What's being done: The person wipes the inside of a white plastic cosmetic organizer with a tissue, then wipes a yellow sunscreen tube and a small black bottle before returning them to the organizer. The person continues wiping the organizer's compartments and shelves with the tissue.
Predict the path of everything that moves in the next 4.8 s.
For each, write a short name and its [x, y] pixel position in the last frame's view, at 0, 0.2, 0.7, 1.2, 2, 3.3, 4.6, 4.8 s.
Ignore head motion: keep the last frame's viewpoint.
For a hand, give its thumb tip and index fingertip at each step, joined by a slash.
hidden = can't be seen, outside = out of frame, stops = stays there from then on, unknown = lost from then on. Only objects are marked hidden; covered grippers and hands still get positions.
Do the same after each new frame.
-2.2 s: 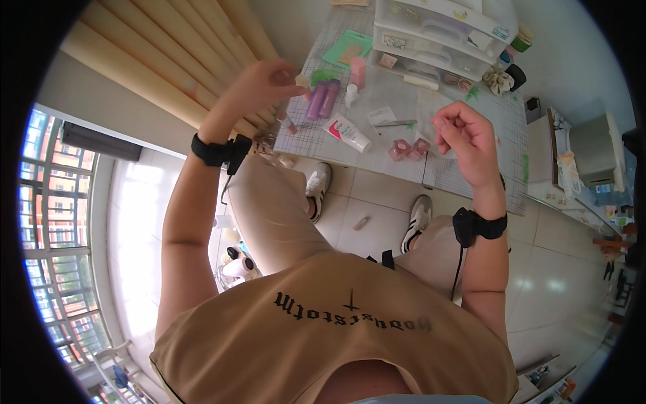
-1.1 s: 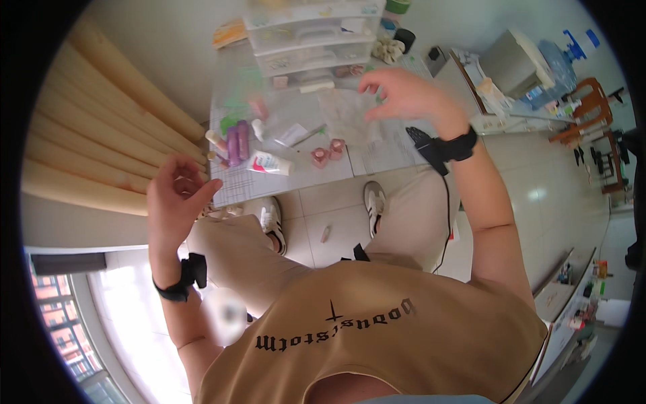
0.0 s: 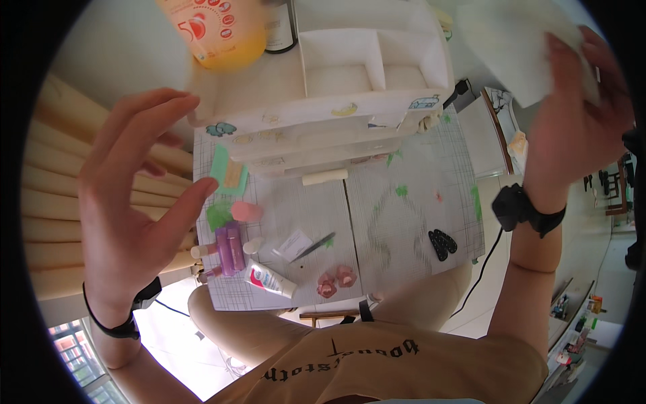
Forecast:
white tissue: [515, 45] [338, 42] [340, 43] [310, 77] [293, 182] [332, 44] [345, 39] [311, 45]
left hand: [180, 184]/[186, 111] [197, 156]/[203, 95] [209, 147]/[203, 112] [215, 143]/[203, 110] [236, 197]/[243, 102] [218, 137]/[215, 112] [224, 127]/[218, 110] [223, 127]/[219, 109]
right hand: [551, 43]/[569, 42] [377, 68]/[383, 52] [344, 148]/[337, 98] [349, 119]/[331, 59] [438, 78]/[393, 32] [346, 141]/[321, 82] [325, 147]/[351, 68] [310, 155]/[330, 78]

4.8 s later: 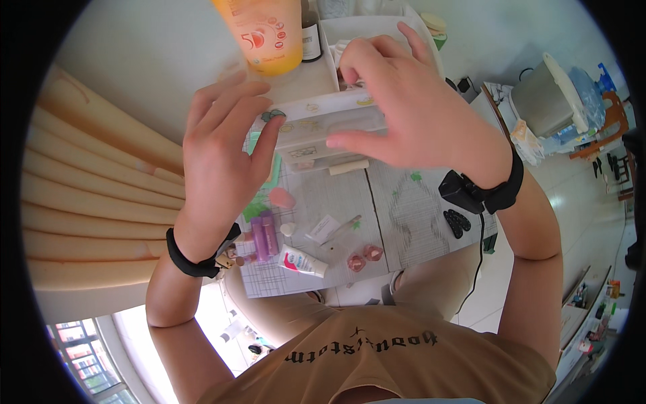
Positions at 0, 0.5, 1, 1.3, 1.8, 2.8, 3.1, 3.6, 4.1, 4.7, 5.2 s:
white tissue: [342, 55] [342, 57] [354, 60] [339, 57] [338, 56] [345, 64] [354, 56] [389, 63] [411, 113] [429, 76] [415, 76]
right hand: [340, 139]/[353, 78] [346, 129]/[361, 74] [369, 117]/[379, 75] [341, 128]/[359, 85] [339, 129]/[358, 82] [362, 122]/[369, 74] [376, 95]/[369, 83] [378, 105]/[364, 90] [376, 92]/[379, 87] [421, 76]/[423, 67] [413, 77]/[414, 74]

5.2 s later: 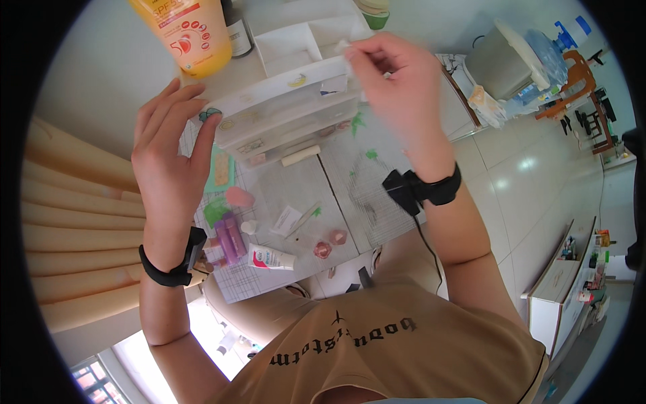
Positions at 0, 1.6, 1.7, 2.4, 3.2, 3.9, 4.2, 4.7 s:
white tissue: [349, 53] [246, 97] [228, 93] [205, 87] [345, 83] [393, 13] [375, 48] outside
left hand: [204, 118]/[199, 105] [212, 122]/[202, 86] [212, 122]/[202, 86] [208, 121]/[198, 86] [202, 122]/[194, 90] [216, 117]/[189, 100] [216, 122]/[186, 109] [215, 124]/[187, 108]
right hand: [346, 53]/[349, 50] [255, 101]/[246, 97] [244, 106]/[235, 102] [222, 116]/[223, 109] [337, 74]/[342, 69] outside [369, 43]/[374, 42] outside

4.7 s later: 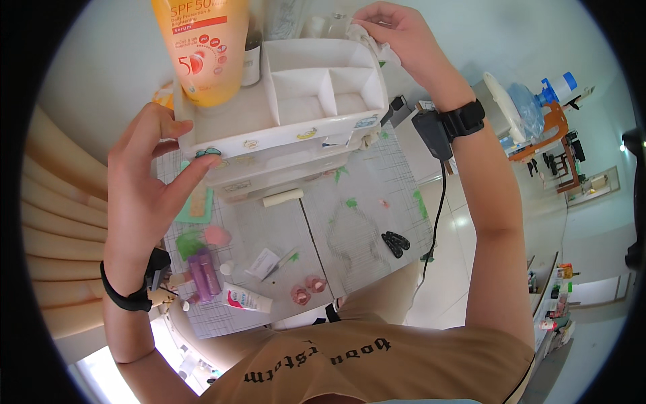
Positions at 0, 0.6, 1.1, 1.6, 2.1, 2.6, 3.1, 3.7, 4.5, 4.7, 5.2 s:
white tissue: [371, 42] [385, 97] [377, 98] [367, 69] [339, 79] [345, 73] [331, 100] [303, 108] [326, 97] [326, 101] [330, 96]
left hand: [207, 158]/[179, 135] [210, 156]/[179, 134] [209, 156]/[178, 136] [209, 157]/[178, 137] [211, 152]/[182, 130] [212, 151]/[185, 127] [210, 152]/[180, 132] [211, 151]/[182, 127] [214, 153]/[190, 124] stops
right hand: [350, 29]/[349, 26] [386, 92]/[388, 91] [390, 90]/[389, 89] [368, 71]/[371, 68] [318, 64]/[319, 62] [339, 62]/[345, 56] [350, 109]/[351, 104] [318, 109]/[312, 98] [342, 81]/[334, 84] [346, 92]/[351, 92] [348, 78]/[331, 83]

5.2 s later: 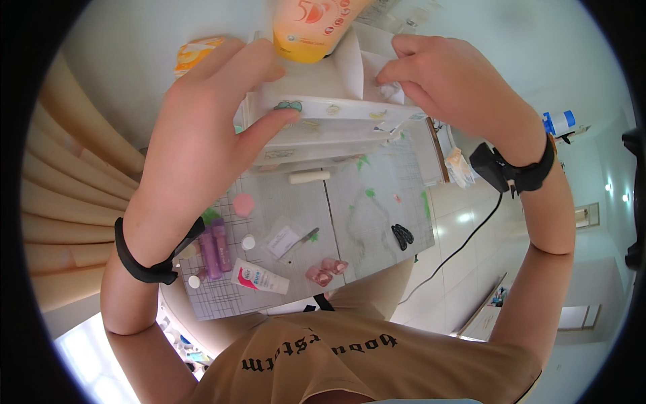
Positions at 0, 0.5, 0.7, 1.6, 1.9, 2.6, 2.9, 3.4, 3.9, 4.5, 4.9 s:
white tissue: [390, 91] [388, 96] [403, 103] [385, 95] [395, 85] [377, 68] [381, 69] [382, 74] [365, 92] [361, 109] [356, 122]
left hand: [278, 113]/[267, 75] [278, 113]/[267, 76] [281, 112]/[270, 75] [274, 109]/[256, 72] [256, 116]/[250, 77] [243, 138]/[233, 112] [243, 137]/[233, 113] [252, 138]/[236, 115] [258, 144]/[241, 124] [253, 136]/[238, 117] [255, 144]/[242, 121]
right hand: [411, 80]/[394, 80] [416, 100]/[400, 96] [417, 107]/[395, 105] [387, 106]/[381, 97] [415, 74]/[396, 81] [407, 113]/[389, 97] [393, 111]/[372, 88] [391, 132]/[358, 103] [413, 131]/[400, 111] [392, 123]/[377, 120] [392, 134]/[378, 134]

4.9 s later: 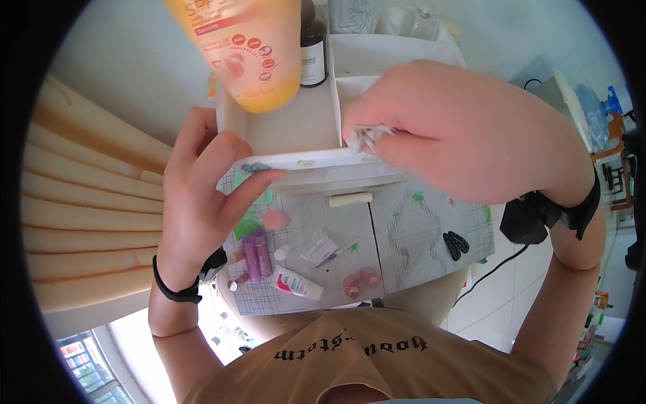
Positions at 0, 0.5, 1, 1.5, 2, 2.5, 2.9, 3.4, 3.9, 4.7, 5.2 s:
white tissue: [367, 137] [415, 148] [454, 141] [451, 145] [432, 133] [420, 126] [428, 119] [441, 127] [427, 139] [460, 124] [374, 90]
left hand: [266, 174]/[241, 159] [269, 211]/[238, 191] [265, 223]/[237, 188] [265, 216]/[234, 186] [260, 208]/[231, 186] [265, 198]/[231, 186] [265, 193]/[236, 183] [266, 191]/[237, 181] [268, 186]/[238, 177] [272, 182]/[240, 173] [278, 180]/[246, 167]
right hand: [410, 147]/[399, 147] [462, 149]/[440, 131] [465, 188]/[458, 143] [464, 206]/[468, 155] [458, 214]/[449, 157] [433, 202]/[432, 162] [432, 194]/[436, 155] [433, 193]/[455, 153] [425, 192]/[437, 142] [469, 124]/[458, 104] [369, 103]/[368, 83]

